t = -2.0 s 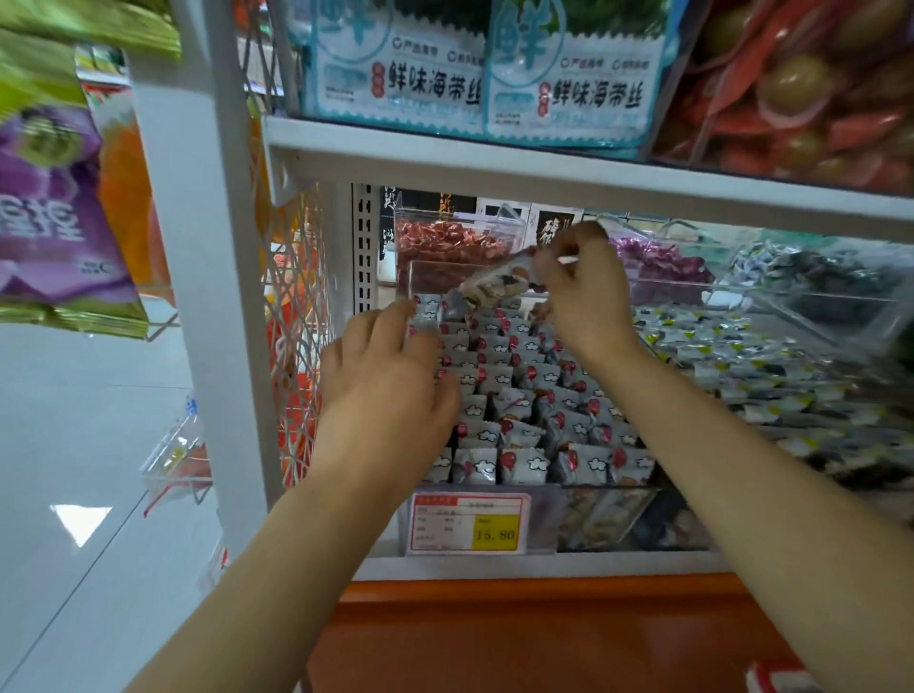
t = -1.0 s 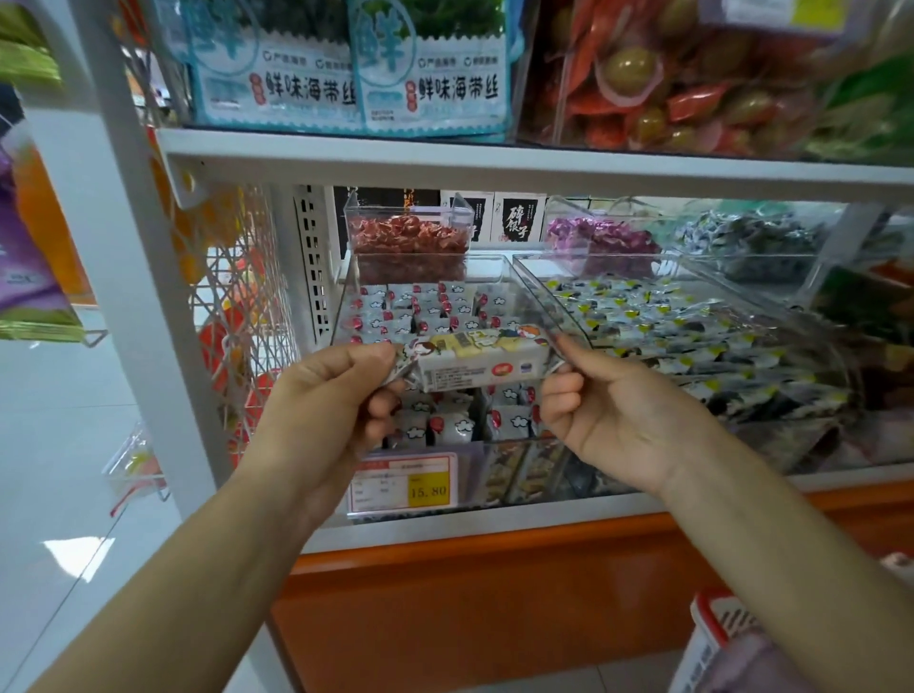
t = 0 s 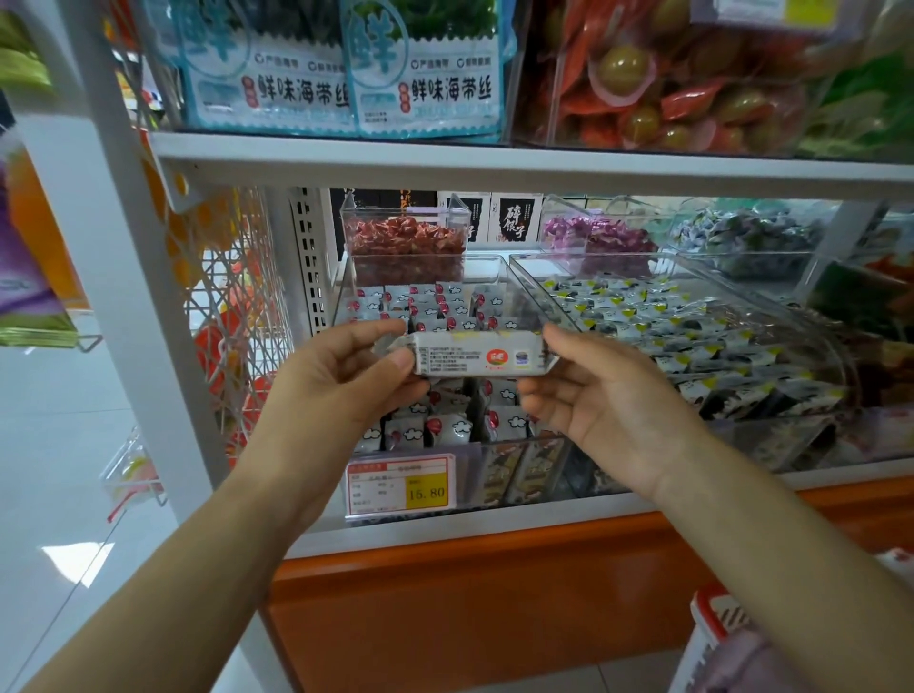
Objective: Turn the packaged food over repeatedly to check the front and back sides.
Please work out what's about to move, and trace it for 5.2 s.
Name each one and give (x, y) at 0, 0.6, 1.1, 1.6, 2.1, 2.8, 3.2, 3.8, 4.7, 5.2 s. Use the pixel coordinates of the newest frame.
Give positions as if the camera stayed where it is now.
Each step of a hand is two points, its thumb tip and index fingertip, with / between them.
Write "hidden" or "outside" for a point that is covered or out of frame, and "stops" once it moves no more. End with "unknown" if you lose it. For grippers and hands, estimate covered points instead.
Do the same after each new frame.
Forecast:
small cartoon-wrapped snack bar: (476, 353) (475, 347) (473, 361) (474, 374) (483, 394) (462, 345) (442, 270) hidden hidden hidden
small cartoon-wrapped snack bar: hidden hidden hidden hidden hidden hidden hidden hidden (409, 259) (478, 353)
left hand: (405, 354)/(413, 322) (391, 346)/(398, 352) (405, 351)/(436, 341) (437, 382)/(442, 335) (452, 375)/(461, 387) (426, 347)/(419, 305) (395, 348)/(359, 286) (395, 351)/(366, 296) (384, 342)/(362, 292) (412, 345)/(424, 330)
right hand: (533, 334)/(523, 345) (545, 326)/(525, 336) (533, 359)/(530, 334) (514, 352)/(502, 340) (507, 352)/(507, 377) (502, 348)/(500, 309) (446, 249)/(462, 245) (384, 298)/(388, 312) (430, 225)/(433, 231) (546, 329)/(539, 340)

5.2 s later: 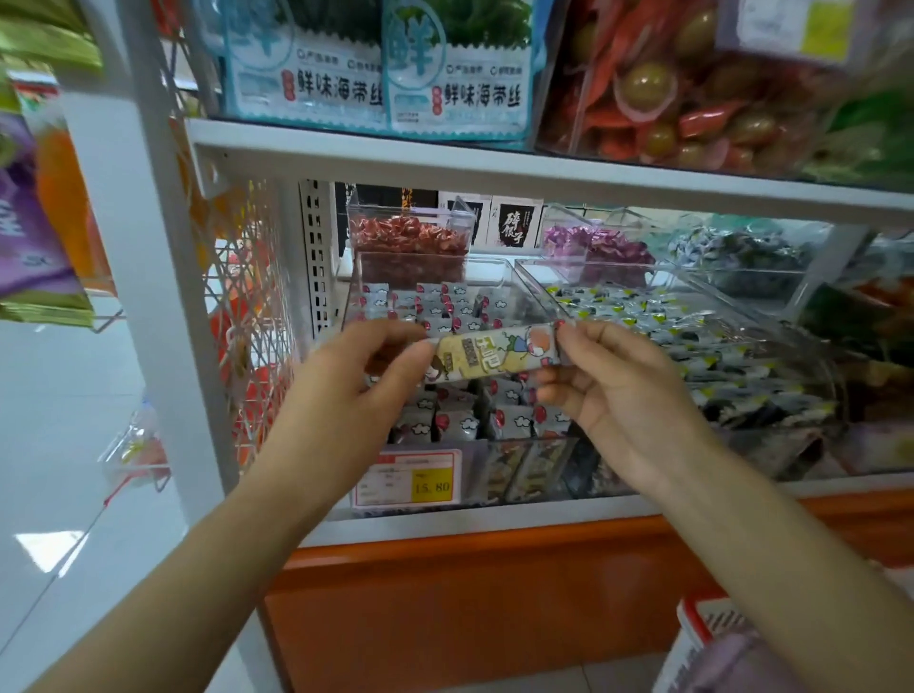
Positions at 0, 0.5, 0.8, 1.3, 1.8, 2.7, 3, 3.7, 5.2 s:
small cartoon-wrapped snack bar: (490, 351) (483, 350) (483, 352) (479, 352) (496, 348) (489, 360) (486, 360) (484, 389) (475, 266)
left hand: (428, 340)/(438, 327) (398, 339)/(415, 364) (403, 335)/(420, 349) (412, 335)/(438, 348) (423, 346)/(438, 351) (430, 363)/(435, 320) (449, 355)/(454, 336) (446, 350)/(453, 375) (472, 301)/(423, 283)
right hand: (557, 332)/(549, 342) (567, 339)/(561, 342) (556, 348)/(544, 333) (544, 355)/(526, 344) (564, 330)/(547, 344) (547, 340)/(555, 346) (530, 357)/(542, 320) (514, 350)/(507, 377) (496, 242)/(507, 253)

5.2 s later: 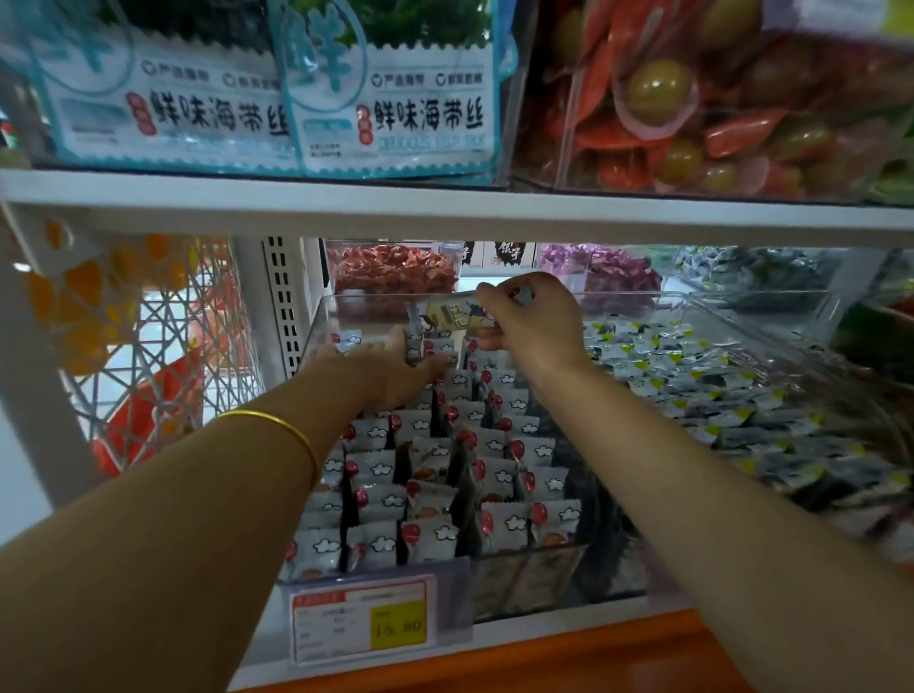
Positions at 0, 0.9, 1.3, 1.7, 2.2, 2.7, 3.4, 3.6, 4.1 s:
small cartoon-wrapped snack bar: (430, 540) (430, 540) (430, 540) (430, 540) (448, 492) (471, 433) (435, 464) (452, 476) (466, 485)
left hand: (455, 353)/(402, 327) (388, 416)/(354, 357) (386, 401)/(353, 404) (360, 384)/(350, 365) (384, 516)/(385, 452) (391, 461)/(410, 416) (325, 456)/(355, 477) (337, 466)/(379, 469) (370, 510)/(400, 442)
right hand: (480, 283)/(493, 295) (359, 319)/(374, 326) (413, 298)/(390, 260) (476, 433)/(439, 416) (403, 501)/(409, 498) (570, 383)/(555, 398) (534, 454)/(531, 444) (549, 433)/(522, 436) (513, 461)/(503, 447)

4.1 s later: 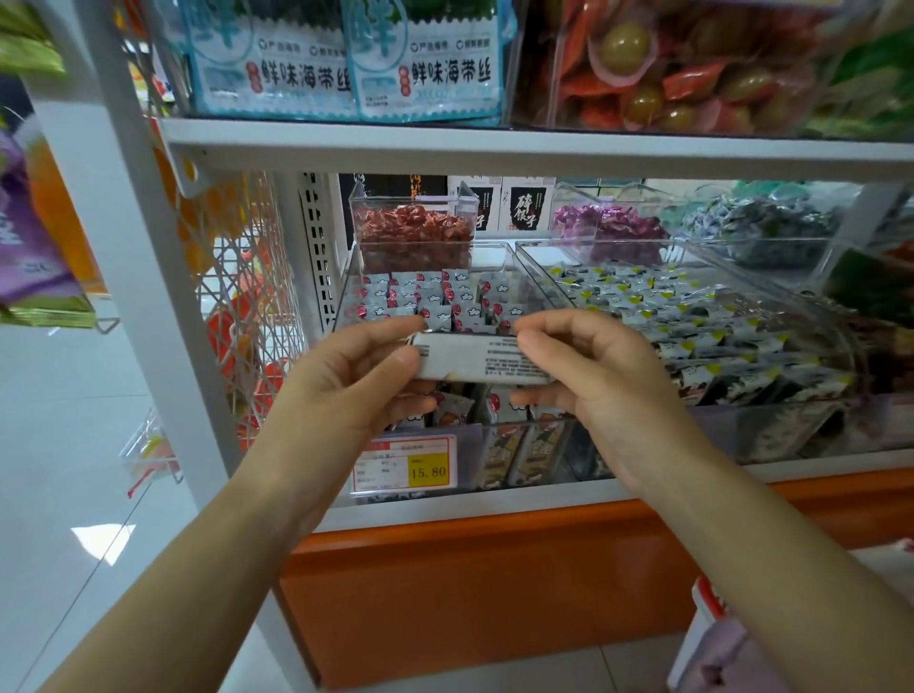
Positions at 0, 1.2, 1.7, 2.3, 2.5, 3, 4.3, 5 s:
small cartoon-wrapped snack bar: (478, 359) (471, 381) (529, 345) (463, 378) (459, 387) (450, 409) stops
small cartoon-wrapped snack bar: (453, 409) hidden hidden hidden hidden (449, 382) (460, 326) (473, 363)
left hand: (412, 358)/(431, 324) (438, 378)/(444, 351) (416, 374)/(440, 380) (415, 381)/(433, 350) (409, 381)/(420, 344) (398, 376)/(415, 333) (393, 348)/(402, 303) (440, 366)/(446, 325)
right hand: (514, 340)/(506, 331) (507, 335)/(507, 372) (557, 303)/(549, 310) (439, 376)/(463, 341) (434, 396)/(434, 400) (428, 368)/(434, 367) (538, 331)/(526, 304) (507, 319)/(501, 335)

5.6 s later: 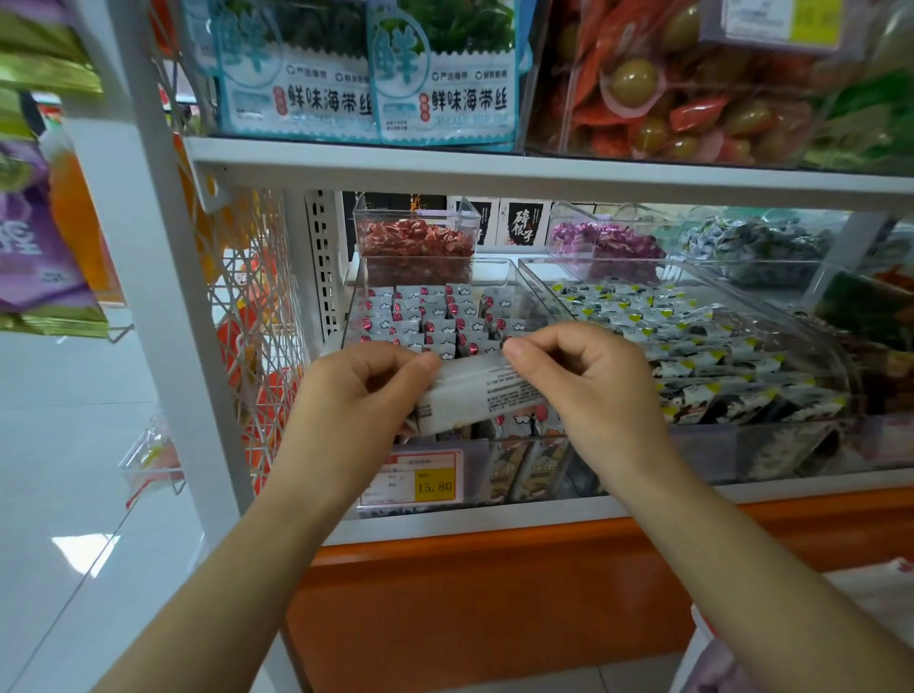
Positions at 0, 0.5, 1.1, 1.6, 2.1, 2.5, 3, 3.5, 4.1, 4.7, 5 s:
small cartoon-wrapped snack bar: (477, 393) (517, 334) (480, 364) (463, 398) (455, 402) stops
small cartoon-wrapped snack bar: hidden hidden hidden hidden (453, 380) (494, 314) (477, 348) (499, 353) (482, 354) (484, 364) (499, 379)
left hand: (432, 350)/(447, 377) (436, 343)/(430, 311) (443, 414)/(447, 412) (444, 418)/(445, 407) (404, 397)/(411, 382) (412, 363)/(410, 328) (406, 351)/(419, 337) (422, 362)/(424, 364) (400, 343)/(404, 353) (439, 364)/(445, 309) (461, 385)/(473, 326)
right hand: (500, 342)/(497, 361) (550, 322)/(543, 304) (471, 353)/(472, 312) (468, 382)/(440, 386) (443, 373)/(451, 365) (531, 259)/(531, 272) (547, 334)/(539, 315) (570, 313)/(553, 346) (561, 316)/(548, 339) (519, 346)/(506, 341) (530, 337)/(526, 360)

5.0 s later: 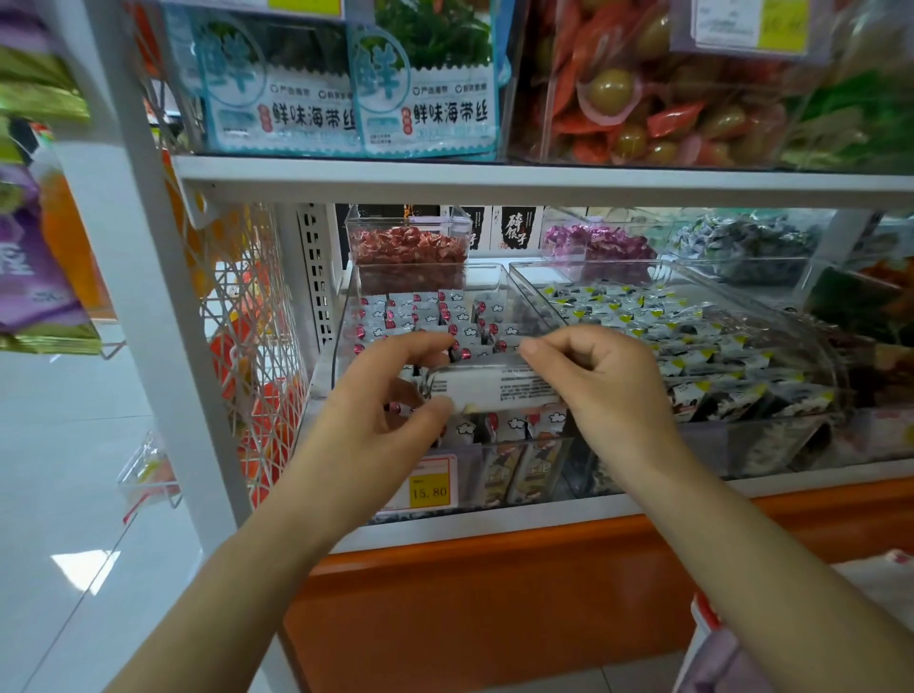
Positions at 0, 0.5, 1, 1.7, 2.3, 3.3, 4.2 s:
small cartoon-wrapped snack bar: (488, 384) (465, 410) (464, 373) (458, 360) hidden hidden hidden
left hand: (451, 391)/(461, 333) (424, 376)/(433, 412) (427, 373)/(434, 346) (424, 388)/(431, 375) (420, 387)/(421, 349) (401, 361)/(395, 324) (404, 340)/(431, 365)
right hand: (518, 341)/(515, 365) (494, 359)/(490, 379) (503, 357)/(490, 347) (438, 356)/(450, 319) (459, 339)/(435, 347) (535, 288)/(532, 299) (550, 334)/(538, 327)

